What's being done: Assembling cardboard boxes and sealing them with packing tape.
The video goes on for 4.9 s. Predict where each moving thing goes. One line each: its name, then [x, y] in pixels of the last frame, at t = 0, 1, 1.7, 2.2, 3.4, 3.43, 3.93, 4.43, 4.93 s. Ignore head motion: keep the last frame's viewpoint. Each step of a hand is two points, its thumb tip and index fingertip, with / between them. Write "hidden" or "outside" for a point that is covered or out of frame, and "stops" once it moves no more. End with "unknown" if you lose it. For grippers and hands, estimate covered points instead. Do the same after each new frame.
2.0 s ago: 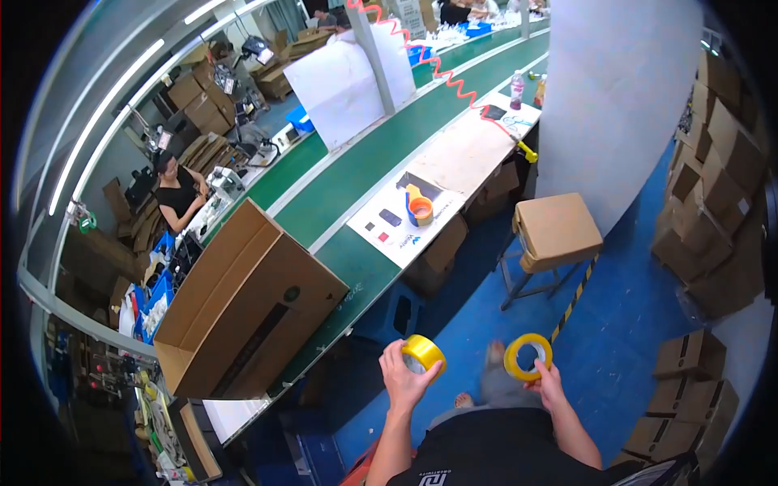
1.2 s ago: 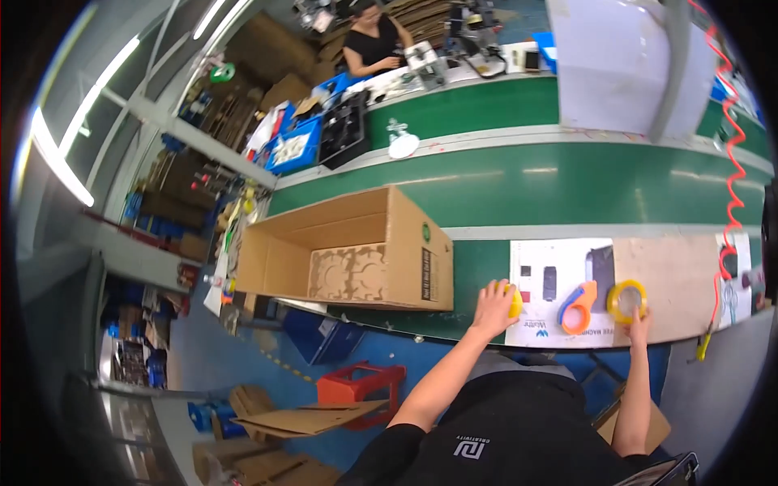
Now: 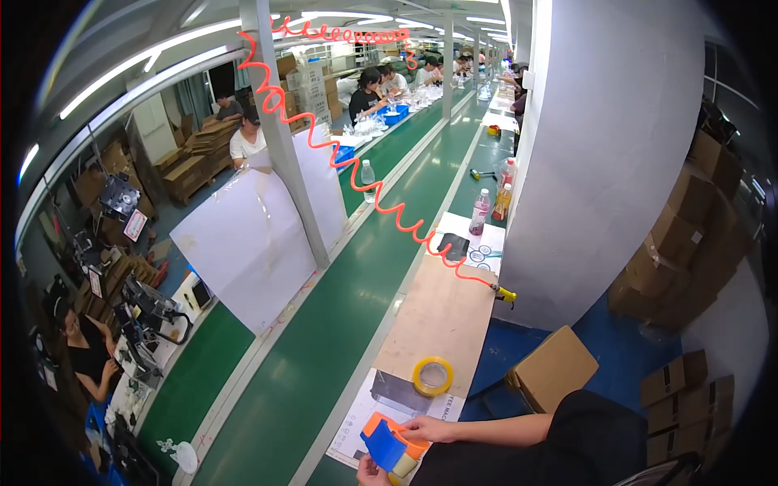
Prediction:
yellow packing tape roll: [433, 377] [433, 377] [433, 377] [433, 377] [411, 450] [411, 452] [405, 461] [413, 461] [413, 461]
orange and blue tape dispenser: [391, 443] [406, 415] stops
nearly used-up tape roll: [405, 464] [380, 455] [379, 448] [386, 455] [374, 453] stops
left hand: [382, 462]/[371, 452] [368, 449]/[369, 448] [365, 445]/[364, 449] [376, 458]/[371, 448] [392, 451]/[377, 428] [391, 453]/[376, 431] [386, 464]/[372, 444] [398, 469]/[381, 443] [395, 471]/[381, 445]
right hand: [399, 435]/[391, 436] [410, 412]/[413, 413] [416, 409]/[415, 407] [413, 414]/[412, 408] [422, 436]/[411, 430] [425, 432]/[417, 428] [447, 427]/[427, 413] [439, 472]/[411, 458] [421, 453]/[413, 441]

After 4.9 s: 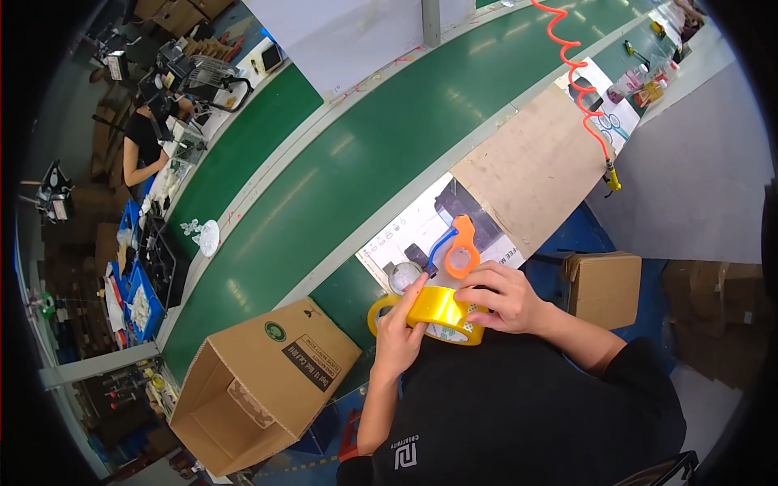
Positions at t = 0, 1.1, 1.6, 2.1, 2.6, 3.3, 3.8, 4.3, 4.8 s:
yellow packing tape roll: [447, 316] [468, 308] [442, 333] [464, 359] [467, 427] outside outside outside outside
orange and blue tape dispenser: [457, 249] [461, 252] [454, 256] [450, 275] [468, 290] [449, 411] [398, 475] outside [237, 467]
left hand: [421, 317]/[423, 279] [438, 322]/[429, 287] [420, 352]/[398, 330] [453, 377]/[432, 368] [458, 446]/[442, 442] outside outside outside outside
right hand: [464, 316]/[465, 298] [463, 305]/[461, 289] [429, 319]/[430, 316] [440, 352]/[438, 350] [446, 391]/[442, 383] [420, 432]/[417, 427] [397, 483]/[392, 480] outside [240, 473]/[241, 470]

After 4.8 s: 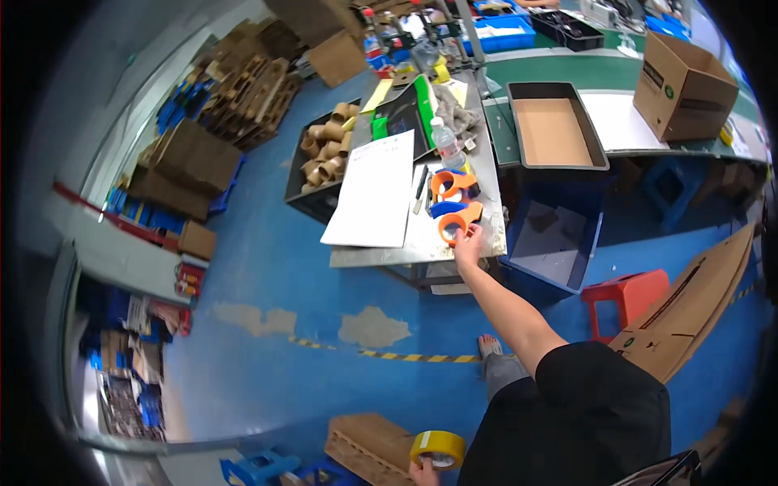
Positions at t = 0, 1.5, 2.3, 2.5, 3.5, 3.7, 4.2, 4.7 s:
yellow packing tape roll: [438, 451] [386, 245] [386, 235] [391, 225] [393, 214] [399, 215] [397, 220] [397, 222]
orange and blue tape dispenser: [456, 221] [440, 214] [449, 212] [451, 230] [452, 223] stops
left hand: [424, 454]/[416, 450] [380, 237]/[385, 225] [382, 227]/[389, 215] [387, 217]/[396, 206] [389, 205]/[403, 190] [391, 208]/[403, 191] [389, 216]/[399, 196] [389, 216]/[398, 198]
right hand: [458, 229]/[466, 225] [447, 198]/[457, 178] [455, 212]/[483, 192] [452, 240]/[472, 218] [401, 199]/[415, 204] [401, 196]/[416, 205] [398, 198]/[411, 205] [400, 205]/[412, 209]

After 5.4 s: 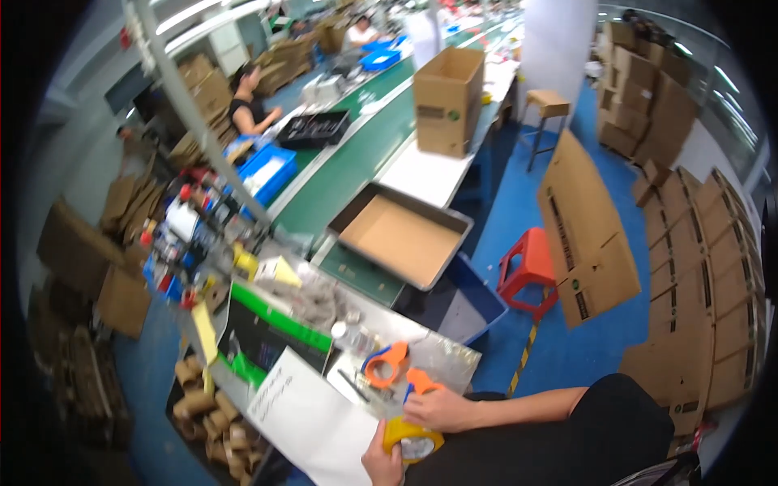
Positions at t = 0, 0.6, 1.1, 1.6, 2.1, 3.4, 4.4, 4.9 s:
yellow packing tape roll: [412, 442] [413, 435] [413, 438] [412, 430] [415, 433] [419, 434] [472, 359] [435, 388]
orange and blue tape dispenser: [421, 384] [421, 384] [421, 384] [421, 384] [421, 384] [421, 384] [441, 395] [455, 414]
left hand: [396, 440]/[382, 421] [402, 441]/[384, 418] [402, 443]/[384, 421] [401, 435]/[385, 409] [403, 439]/[391, 413] [409, 433]/[401, 407] [438, 406]/[415, 388] [441, 430]/[444, 407]
right hand: [408, 423]/[414, 414] [413, 417]/[415, 410] [410, 419]/[415, 411] [422, 407]/[417, 404] [435, 414]/[431, 403] [450, 430]/[448, 424] [491, 348]/[493, 348] [465, 378]/[467, 381]

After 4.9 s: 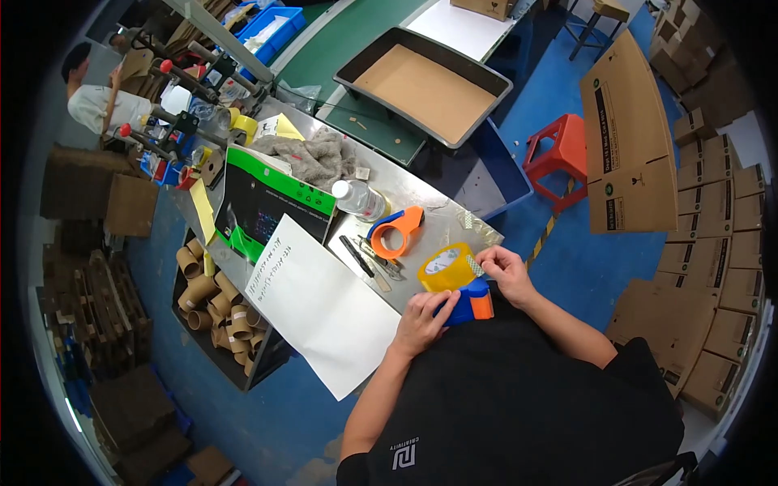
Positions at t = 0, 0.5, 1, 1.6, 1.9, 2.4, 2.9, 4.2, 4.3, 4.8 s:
yellow packing tape roll: [447, 267] [443, 276] [458, 276] [453, 311] [441, 301] [431, 310] [454, 339] hidden hidden [447, 260]
orange and blue tape dispenser: [467, 304] [442, 298] [435, 294] [414, 306] [407, 288] [414, 282] [453, 324] [425, 281] [441, 273] [460, 282]
left hand: [448, 321]/[455, 293] [431, 323]/[432, 286] [439, 319]/[419, 280] [425, 336]/[407, 283] [415, 315]/[381, 269] [397, 301]/[395, 298] [410, 310]/[409, 308] [415, 323]/[440, 317] [399, 328]/[417, 321] [401, 310]/[409, 326]
right hand: [483, 261]/[486, 265] [474, 277]/[478, 281] [461, 294]/[464, 290] [476, 323]/[439, 312] [453, 320]/[443, 309] [439, 345]/[447, 315] [430, 300]/[403, 309] [436, 291]/[441, 251] [447, 280]/[455, 240] [466, 292]/[468, 252]

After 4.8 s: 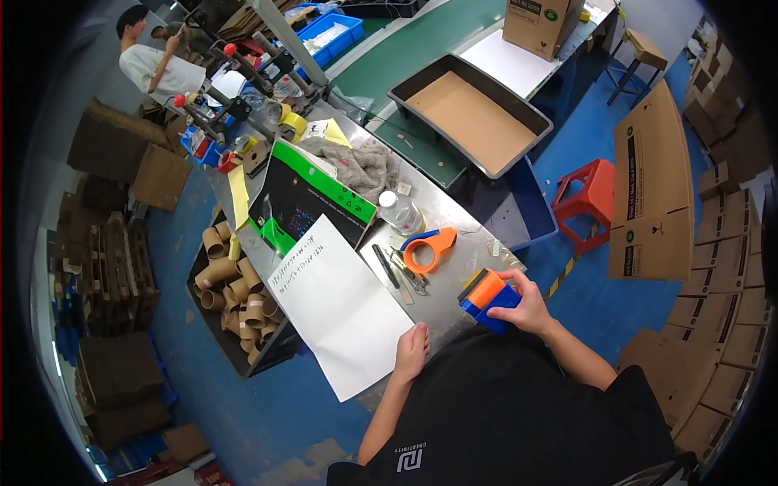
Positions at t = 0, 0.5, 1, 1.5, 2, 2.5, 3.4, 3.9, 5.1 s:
yellow packing tape roll: [474, 282] [565, 305] [633, 320] [678, 329] [712, 269] [722, 233] [724, 204] [722, 179] hidden
orange and blue tape dispenser: [490, 300] [518, 323] [594, 339] [680, 340] [712, 286] [726, 242] [731, 217] [727, 191] [689, 80]
left hand: [422, 323]/[427, 339] [429, 322]/[433, 335] [509, 282]/[511, 282] [517, 212]/[516, 201] [630, 193]/[629, 190] [723, 224]/[721, 221] [730, 216]/[734, 208] [716, 174]/[718, 173] [696, 198]/[691, 181]
right hand: [487, 314]/[494, 277] [512, 333]/[526, 304] [593, 345]/[602, 329] [686, 348]/[685, 331] [711, 296]/[714, 279] [720, 261]/[727, 232] [722, 236]/[730, 204] [730, 205]/[721, 171] [692, 87]/[693, 72]

